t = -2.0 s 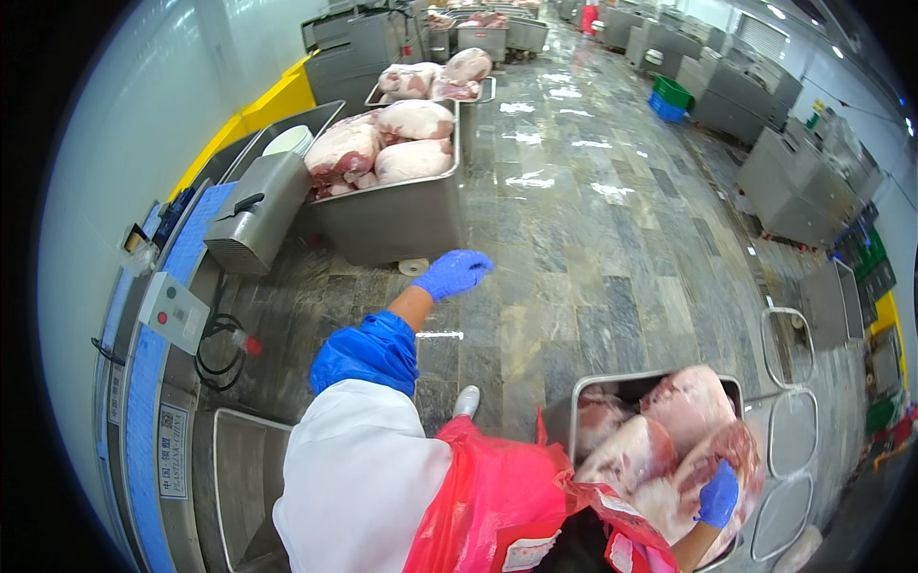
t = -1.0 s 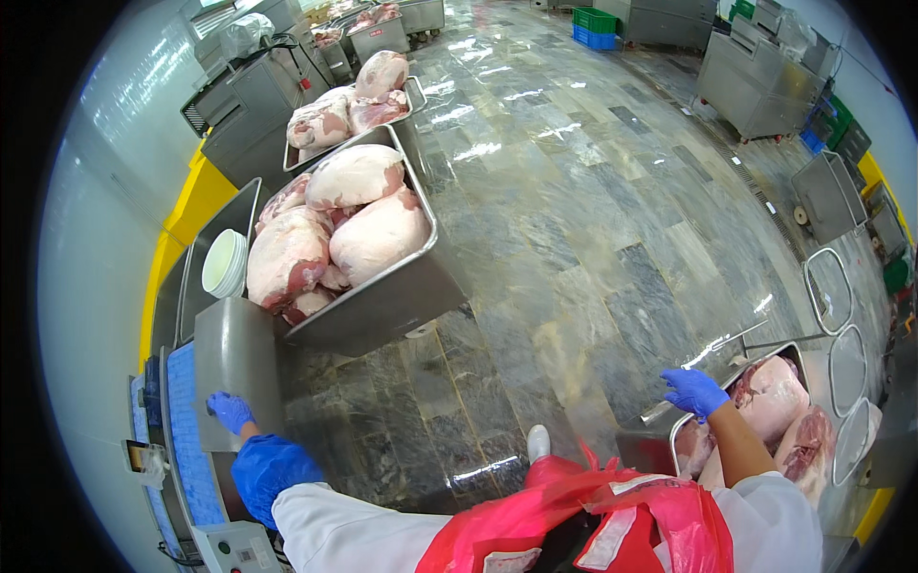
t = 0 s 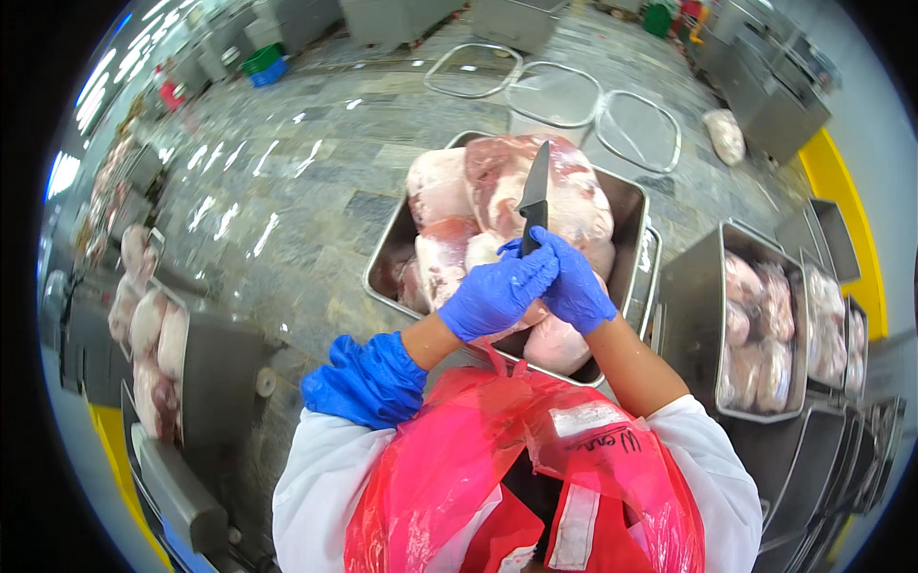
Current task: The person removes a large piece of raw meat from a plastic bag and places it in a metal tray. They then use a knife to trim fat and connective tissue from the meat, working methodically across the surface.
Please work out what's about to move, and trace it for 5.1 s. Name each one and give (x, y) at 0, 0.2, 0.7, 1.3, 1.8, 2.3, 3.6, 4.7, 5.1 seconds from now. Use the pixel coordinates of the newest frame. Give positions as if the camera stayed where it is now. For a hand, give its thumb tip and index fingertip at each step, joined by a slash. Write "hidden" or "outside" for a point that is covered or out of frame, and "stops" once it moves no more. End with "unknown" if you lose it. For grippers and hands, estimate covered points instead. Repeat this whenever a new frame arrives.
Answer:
black-handled knife: (535, 205) (624, 227) (640, 208) (664, 201) (673, 222) (665, 229) (648, 264) (661, 225) (628, 273)
large raw meat piece with white fat: (534, 198) (534, 198) (533, 201) (533, 202) (517, 205) (513, 211) (510, 220) stops
left hand: (535, 293)/(552, 264) (581, 312)/(604, 270) (567, 208)/(575, 195) (554, 220)/(564, 209) (567, 191)/(560, 187) (493, 155)/(484, 142) (480, 156)/(463, 149) (479, 158)/(460, 154) (475, 163)/(454, 160)
right hand: (534, 239)/(506, 244) (613, 259)/(594, 261) (666, 249)/(661, 238) (717, 205)/(690, 191) (717, 240)/(701, 217) (722, 254)/(701, 228) (700, 313)/(684, 273) (708, 247)/(681, 235) (652, 319)/(650, 287)

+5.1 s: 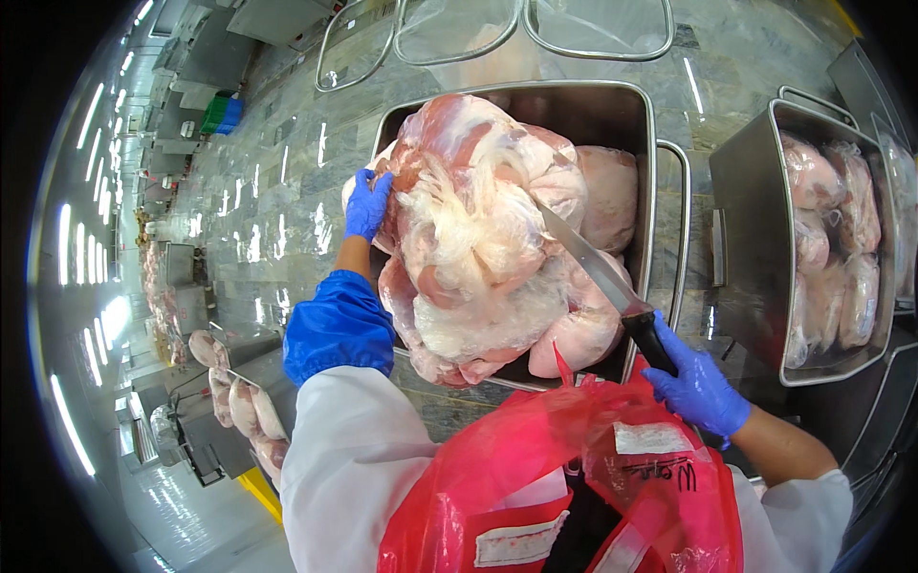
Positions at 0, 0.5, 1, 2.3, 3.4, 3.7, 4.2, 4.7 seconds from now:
black-handled knife: (620, 294) (645, 272) (659, 264) (669, 205) (623, 196) (629, 175) (624, 168) (609, 106)
large raw meat piece with white fat: (478, 201) (480, 210) (482, 208) (483, 199) (481, 190) (468, 194) (474, 187) (458, 210)
left hand: (390, 174)/(373, 176) (505, 172)/(520, 163) (456, 141)/(451, 126) (383, 181)/(384, 174) (407, 158)/(379, 140) (477, 170)/(470, 150) (445, 173)/(442, 183) (374, 225)/(359, 223)
right hand: (652, 377)/(658, 310) (709, 354)/(700, 277) (737, 344)/(714, 265) (737, 235)/(683, 183) (722, 220)/(668, 178) (728, 185)/(668, 151) (712, 163)/(667, 154) (690, 90)/(635, 89)

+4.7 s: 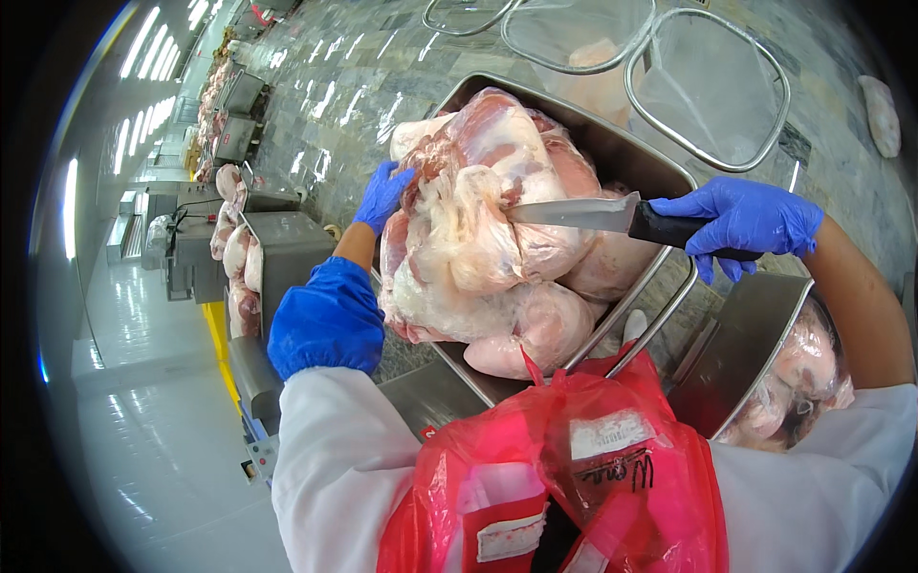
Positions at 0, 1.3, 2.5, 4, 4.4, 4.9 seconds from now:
black-handled knife: (617, 216) (573, 292) (600, 292) (575, 302) (566, 282) (612, 216)
left hand: (408, 174)/(399, 164) (512, 205)/(523, 183) (429, 227)/(444, 226) (464, 193)/(463, 193) (476, 224)/(480, 219) (461, 203)/(457, 179)
right hand: (698, 250)/(657, 212) (637, 348)/(614, 303) (659, 368)/(647, 310) (618, 368)/(602, 323) (611, 352)/(595, 313) (696, 289)/(663, 216)

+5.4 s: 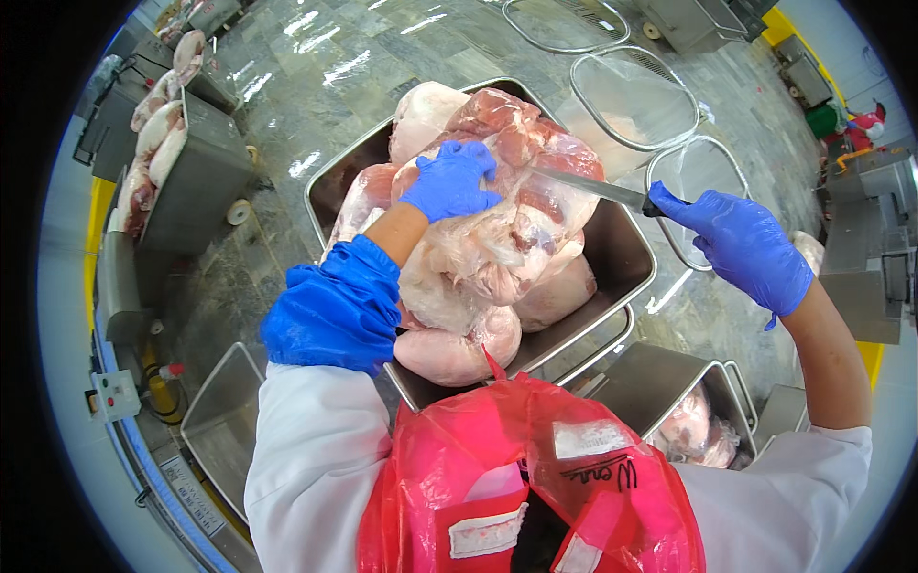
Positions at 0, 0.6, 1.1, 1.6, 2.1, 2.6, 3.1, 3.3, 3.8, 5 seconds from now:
black-handled knife: (624, 196) (598, 205) (565, 234) (558, 239) (570, 247) (567, 246) (611, 201) (620, 211) (584, 217) (640, 195)
large raw meat piece with white fat: (502, 196) (504, 200) (503, 197) (520, 188) (516, 194) (519, 190) (512, 190) (511, 189) (518, 189) (506, 189)
left hand: (494, 200)/(492, 175) (484, 163)/(477, 129) (471, 163)/(469, 138) (492, 142)/(498, 127) (475, 196)/(480, 188) (489, 163)/(481, 148) (483, 156)/(490, 149) (480, 154)/(488, 150) (489, 179)/(500, 173) (462, 135)/(463, 128)
right hand: (709, 238)/(666, 197) (685, 255)/(635, 202) (596, 310)/(599, 261) (570, 314)/(584, 271) (584, 314)/(581, 277) (600, 320)/(603, 275) (657, 255)/(637, 212) (670, 268)/(656, 220) (613, 270)/(616, 230) (694, 224)/(691, 222)

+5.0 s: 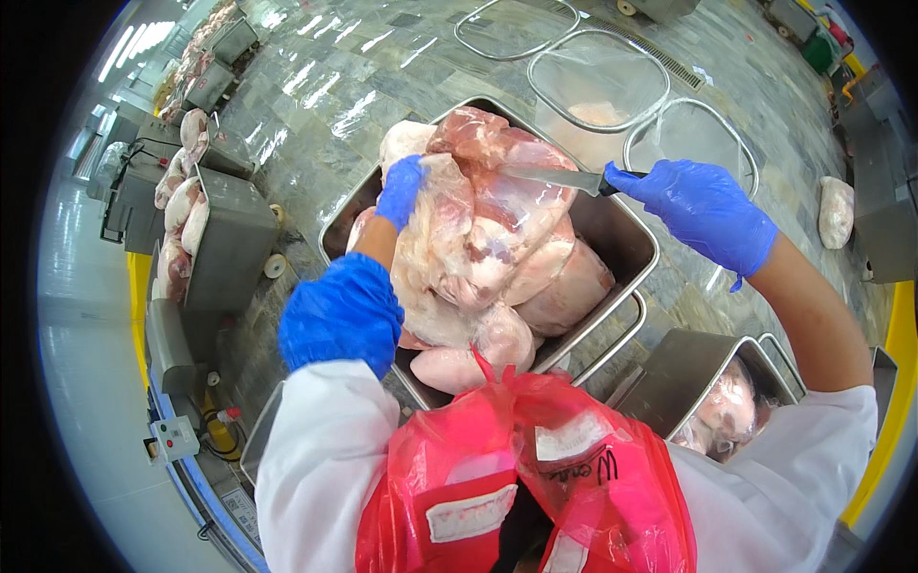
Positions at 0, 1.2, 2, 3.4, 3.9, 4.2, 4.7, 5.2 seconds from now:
black-handled knife: (577, 180) (584, 234) (600, 241) (571, 210) (563, 244) (570, 234) (565, 249) (577, 277)
large raw meat piece with white fat: (485, 205) (478, 208) (476, 210) (473, 209) (469, 207) (466, 214) (478, 209) (480, 212)
left hand: (429, 165)/(431, 159) (401, 204)/(403, 201) (411, 225)/(418, 223) (411, 191)/(405, 172) (402, 193)/(400, 172) (400, 192)/(393, 168) (437, 248)/(444, 241) (469, 197)/(471, 194)
right hand: (639, 195)/(646, 192) (629, 287)/(619, 236) (647, 306)/(643, 251) (647, 246)/(615, 202) (611, 290)/(601, 253) (633, 286)/(611, 237) (621, 304)/(605, 252) (634, 333)/(618, 285)

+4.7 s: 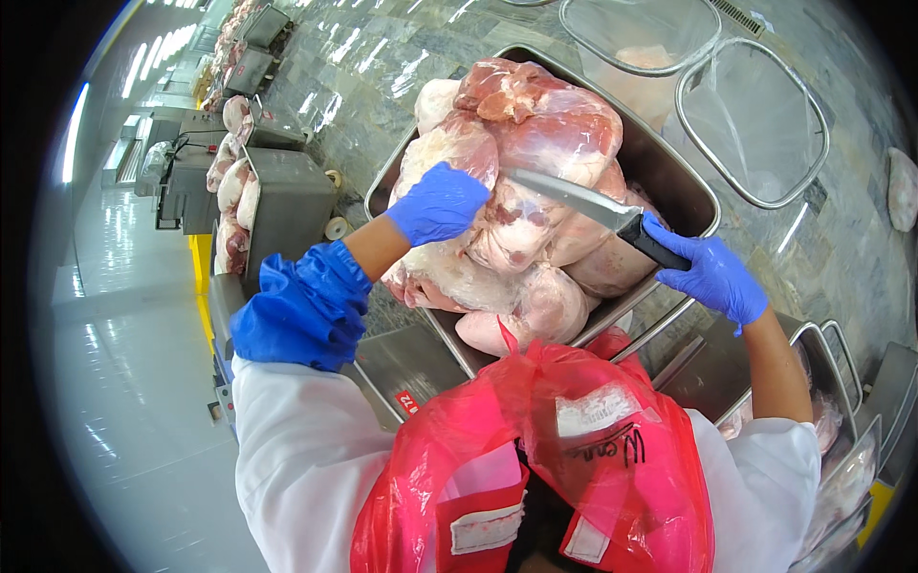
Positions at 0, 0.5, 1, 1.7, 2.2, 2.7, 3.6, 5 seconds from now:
black-handled knife: (605, 212) (618, 245) (605, 261) (564, 262) (560, 273) (523, 290) (537, 275) (549, 204)
left hand: (470, 210)/(477, 202) (502, 154)/(506, 150) (504, 133)/(496, 137) (491, 115)/(486, 116) (467, 117)/(468, 112) (483, 99)/(487, 101) (451, 104)/(457, 107) (445, 101)/(460, 102)
right hand: (667, 280)/(651, 217) (680, 314)/(665, 257) (666, 326)/(650, 272) (608, 337)/(604, 283) (597, 354)/(593, 290) (527, 360)/(547, 311) (554, 340)/(551, 316) (604, 249)/(604, 229)

